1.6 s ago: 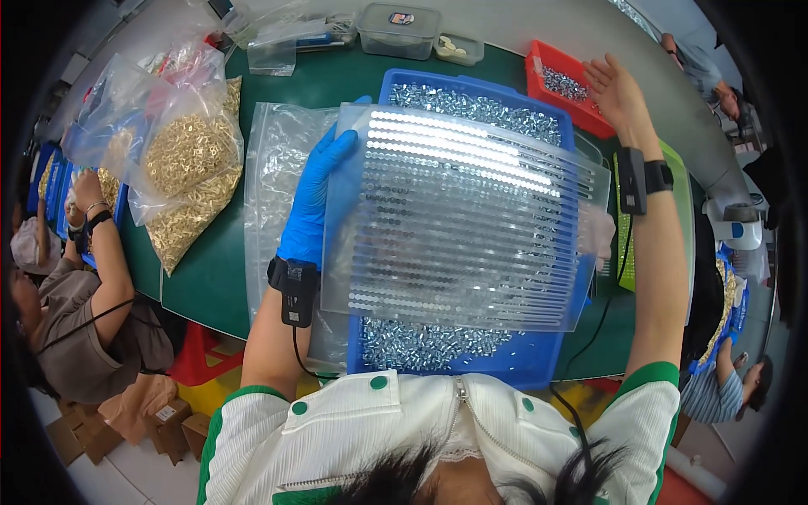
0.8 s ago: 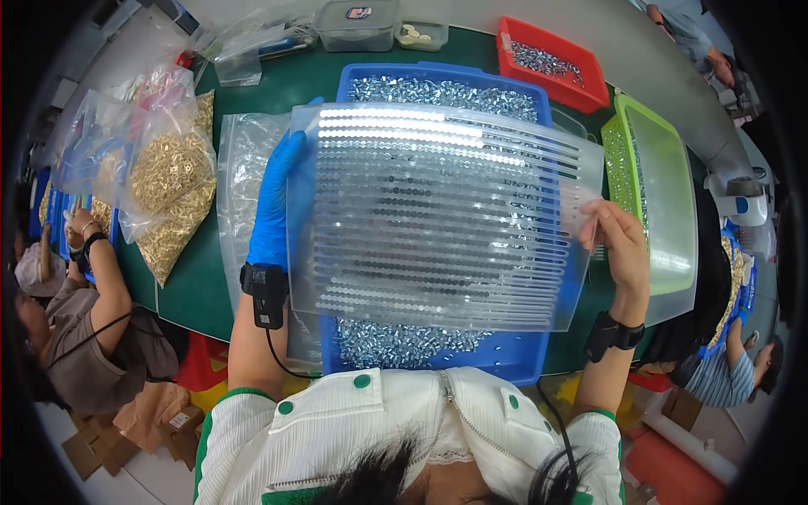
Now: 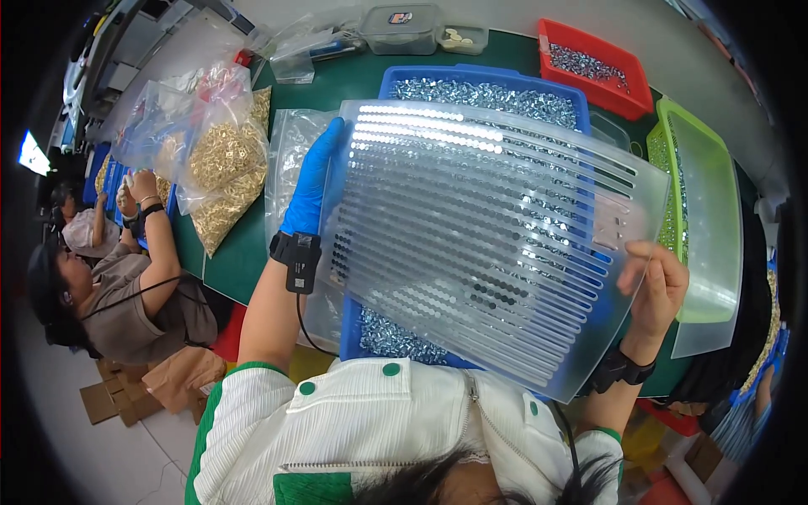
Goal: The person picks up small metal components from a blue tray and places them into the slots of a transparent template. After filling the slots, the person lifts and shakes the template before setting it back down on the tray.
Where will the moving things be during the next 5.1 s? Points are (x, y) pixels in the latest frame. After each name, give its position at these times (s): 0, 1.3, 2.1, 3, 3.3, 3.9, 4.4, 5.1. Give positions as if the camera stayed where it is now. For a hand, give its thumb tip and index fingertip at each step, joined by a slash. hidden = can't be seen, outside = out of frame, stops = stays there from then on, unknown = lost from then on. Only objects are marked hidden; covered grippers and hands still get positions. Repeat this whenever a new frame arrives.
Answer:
transparent slotted template: (490, 234) (485, 228) (482, 222) (483, 224) (484, 223) (483, 223) (482, 217) (479, 216)
right hand: (654, 262)/(629, 243) (654, 244)/(631, 225) (652, 237)/(631, 218) (653, 241)/(632, 218) (655, 238)/(632, 217) (654, 236)/(633, 214) (649, 226)/(630, 205) (644, 220)/(628, 200)

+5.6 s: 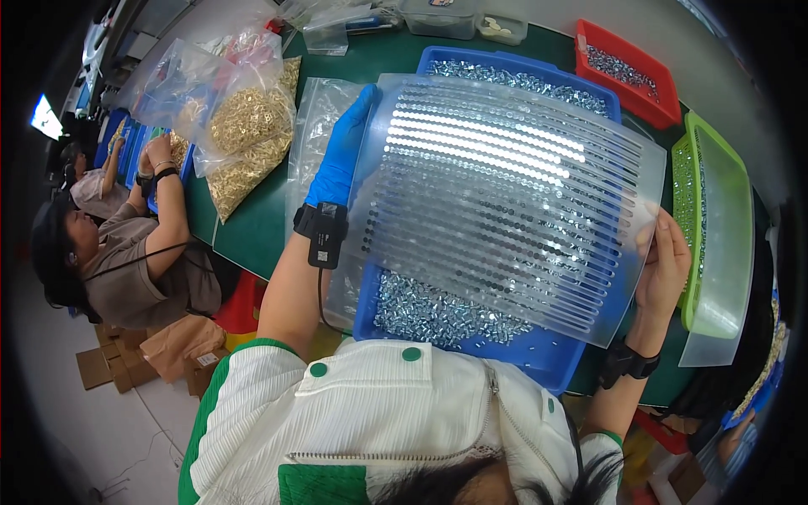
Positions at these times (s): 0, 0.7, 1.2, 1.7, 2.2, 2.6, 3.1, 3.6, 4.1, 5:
transparent slotted template: (506, 198) (508, 200) (506, 201) (506, 199) (506, 198) (502, 189) (494, 179) (489, 169) (489, 178) (494, 179)
left hand: (368, 91)/(404, 90) (366, 91)/(398, 90) (372, 93)/(404, 93) (371, 91)/(405, 92) (374, 90)/(407, 92) (380, 88)/(411, 87) (379, 93)/(413, 86) (382, 91)/(420, 85) (381, 94)/(419, 87) (378, 99)/(403, 79)
right hand: (661, 221)/(651, 201) (668, 228)/(660, 199) (669, 228)/(658, 200) (669, 224)/(662, 195) (667, 225)/(667, 190) (655, 211)/(656, 182) (586, 189)/(589, 182) (434, 184)/(436, 177) (594, 47)/(598, 33) (645, 218)/(638, 201)

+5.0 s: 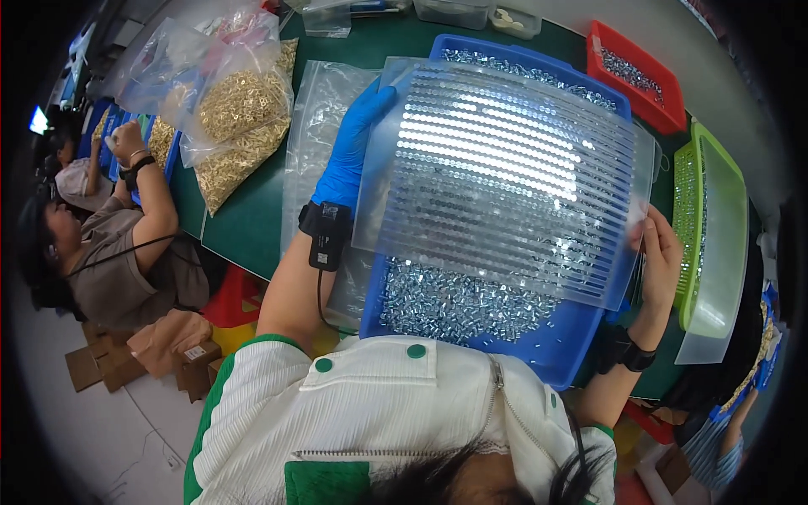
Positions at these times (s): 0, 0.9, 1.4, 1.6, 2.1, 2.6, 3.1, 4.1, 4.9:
transparent slotted template: (505, 175) (521, 191) (518, 189) (518, 190) (511, 183) (506, 178) (501, 170) (500, 172) (493, 166)
left hand: (390, 86)/(414, 66) (385, 90)/(405, 79) (385, 89)/(407, 78) (385, 90)/(406, 80) (380, 90)/(402, 79) (386, 93)/(401, 73) (387, 90)/(404, 68) (390, 91)/(409, 67) (394, 95)/(414, 63)
right hand: (648, 220)/(641, 203) (673, 249)/(675, 214) (668, 239)/(670, 209) (669, 240)/(670, 209) (654, 229)/(653, 205) (637, 217)/(644, 199) (503, 207)/(508, 201) (666, 69)/(663, 59) (473, 194)/(477, 185)

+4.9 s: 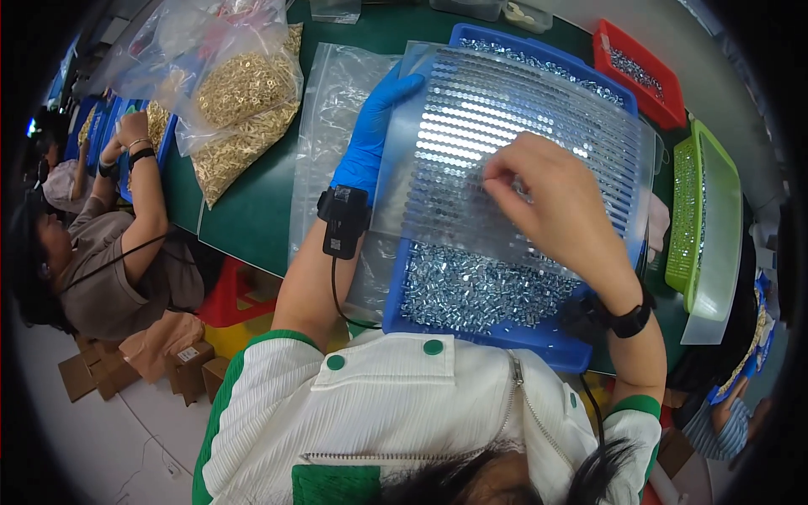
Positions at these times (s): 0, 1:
right hand: (505, 180)/(509, 171) (644, 62)/(649, 50)

